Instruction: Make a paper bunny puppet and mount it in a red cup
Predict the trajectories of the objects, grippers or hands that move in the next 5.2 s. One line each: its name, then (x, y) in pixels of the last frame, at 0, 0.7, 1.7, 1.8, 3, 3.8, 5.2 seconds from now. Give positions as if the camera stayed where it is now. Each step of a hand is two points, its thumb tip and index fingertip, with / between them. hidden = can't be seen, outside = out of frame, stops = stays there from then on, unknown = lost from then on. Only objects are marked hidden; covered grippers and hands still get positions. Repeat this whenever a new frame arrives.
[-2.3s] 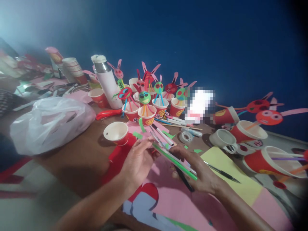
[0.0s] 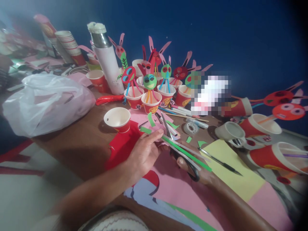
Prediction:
pink paper bunny puppet with green ears and straw legs: (164, 137) (164, 137) (163, 137) (163, 137) (163, 139) (163, 138) (176, 154)
black-handled scissors: (179, 153) (178, 153) (178, 153) (178, 153) (183, 155) (183, 143) (223, 152)
left hand: (164, 130)/(163, 133) (163, 129)/(163, 133) (163, 129)/(164, 132) (164, 130)/(165, 132) (165, 130)/(165, 133) (164, 130)/(160, 135) (179, 150)/(172, 154)
right hand: (177, 161)/(173, 154) (174, 163)/(174, 155) (175, 161)/(174, 155) (176, 162)/(175, 156) (178, 165)/(176, 155) (181, 153)/(177, 144) (178, 159)/(184, 163)

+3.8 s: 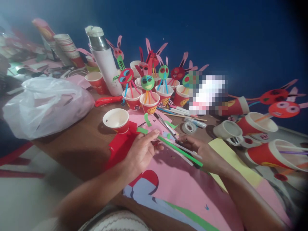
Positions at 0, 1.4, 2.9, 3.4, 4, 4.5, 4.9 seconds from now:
pink paper bunny puppet with green ears and straw legs: (160, 138) (174, 154) (176, 143) (176, 143) (173, 145) (179, 139) (169, 139)
black-handled scissors: (180, 142) (211, 149) stops
left hand: (161, 130)/(157, 135) (177, 149)/(170, 154) (170, 137)/(169, 147) (172, 140)/(170, 148) (167, 138)/(167, 145) (174, 150)/(177, 142) (171, 142)/(169, 141)
right hand: (179, 152)/(175, 143) (175, 158)/(182, 162) (176, 144)/(180, 153) (175, 144)/(175, 150) (172, 149)/(173, 154) (177, 143)/(176, 141) (177, 152)/(172, 142)

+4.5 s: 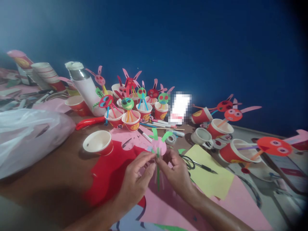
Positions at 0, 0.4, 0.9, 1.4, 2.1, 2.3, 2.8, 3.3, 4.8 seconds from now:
pink paper bunny puppet with green ears and straw legs: (158, 154) (149, 155) (153, 158) (153, 157) (152, 154) (152, 155) (151, 155) (150, 155) (149, 153)
left hand: (154, 165)/(157, 157) (151, 158)/(150, 157) (155, 161)/(152, 163) (157, 161)/(153, 164) (152, 158)/(150, 159) (152, 157)/(149, 160) (155, 159)/(151, 162) (155, 159)/(152, 163) (153, 157)/(151, 160)
right hand: (157, 158)/(158, 155) (157, 167)/(151, 158) (157, 154)/(159, 160) (157, 155)/(160, 162) (150, 162)/(153, 167) (151, 163)/(154, 167) (150, 163)/(154, 168) (150, 164)/(153, 168) (157, 148)/(153, 150)

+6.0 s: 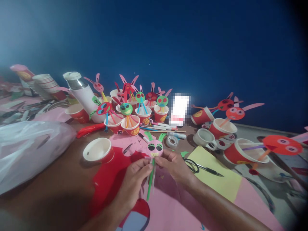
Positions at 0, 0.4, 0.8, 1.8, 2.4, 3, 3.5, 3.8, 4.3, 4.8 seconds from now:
pink paper bunny puppet with green ears and straw legs: (154, 157) (152, 156) (153, 156) (153, 156) (153, 156) (153, 157) (153, 159) (156, 160) (159, 157) (173, 147)
red paper cup with punched holes: (99, 151) (99, 151) (99, 151) (99, 151) (99, 151) (99, 151) (99, 151) (99, 151) (99, 151) (118, 165)
left hand: (153, 165)/(155, 167) (150, 161)/(149, 166) (150, 162)/(150, 166) (150, 161)/(152, 165) (150, 160)/(152, 165) (153, 162)/(152, 165) (155, 166)/(153, 167) (143, 173)/(144, 166) (96, 157)/(73, 139) (118, 175)/(110, 150)
right hand: (155, 157)/(155, 161) (153, 161)/(153, 162) (154, 160)/(156, 163) (153, 160)/(155, 163) (154, 160)/(155, 162) (154, 161)/(157, 163) (153, 162)/(153, 163) (154, 161)/(152, 161) (157, 158)/(155, 154) (170, 149)/(170, 149)

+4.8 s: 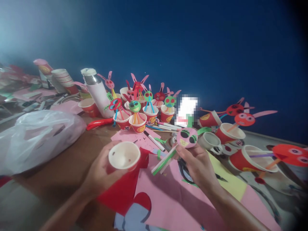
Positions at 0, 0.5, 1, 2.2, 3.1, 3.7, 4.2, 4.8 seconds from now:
pink paper bunny puppet with green ears and straw legs: (180, 146) (183, 156) (172, 161) (168, 164) (169, 164) (161, 163) (159, 168) (153, 162)
red paper cup with punched holes: (125, 158) (152, 173) (154, 175) (153, 173) (152, 172) (156, 175) (157, 186) (157, 186)
left hand: (125, 166)/(118, 143) (151, 187)/(146, 156) (153, 188)/(147, 158) (152, 185)/(145, 157) (153, 184)/(145, 156) (153, 188)/(150, 157) (158, 171)/(159, 162) (152, 165)/(154, 163)
right hand: (177, 146)/(176, 147) (177, 159)/(176, 160) (167, 163)/(166, 162) (164, 167)/(162, 163) (164, 165)/(162, 162) (159, 166)/(159, 167) (158, 169)/(155, 171) (159, 170)/(158, 167)

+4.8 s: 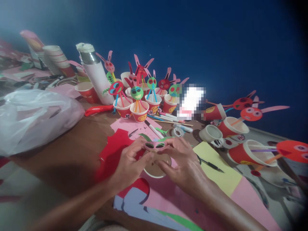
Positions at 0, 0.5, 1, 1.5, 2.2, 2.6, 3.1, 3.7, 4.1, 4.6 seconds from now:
pink paper bunny puppet with green ears and straw legs: (154, 151) (153, 152) (152, 151) (151, 152) (157, 153) (157, 154) (159, 156) (161, 159) (157, 155) (149, 148)
red paper cup with punched holes: (156, 166) (156, 166) (156, 166) (156, 166) (156, 166) (156, 166) (156, 166) (156, 166) (162, 174) (155, 165)
left hand: (153, 153)/(155, 151) (153, 153)/(154, 152) (157, 157)/(158, 155) (156, 157)/(157, 156) (159, 159)/(157, 162) (159, 161)/(160, 161) (160, 163)/(161, 164) (162, 166)/(164, 163) (160, 163)/(161, 163) (152, 154)/(150, 156)
right hand: (159, 158)/(159, 155) (158, 161)/(159, 165) (162, 161)/(164, 168) (163, 162)/(163, 166) (165, 161)/(170, 170) (166, 163)/(167, 169) (169, 165)/(169, 171) (172, 166)/(166, 167) (179, 170)/(179, 176) (171, 165)/(174, 173)

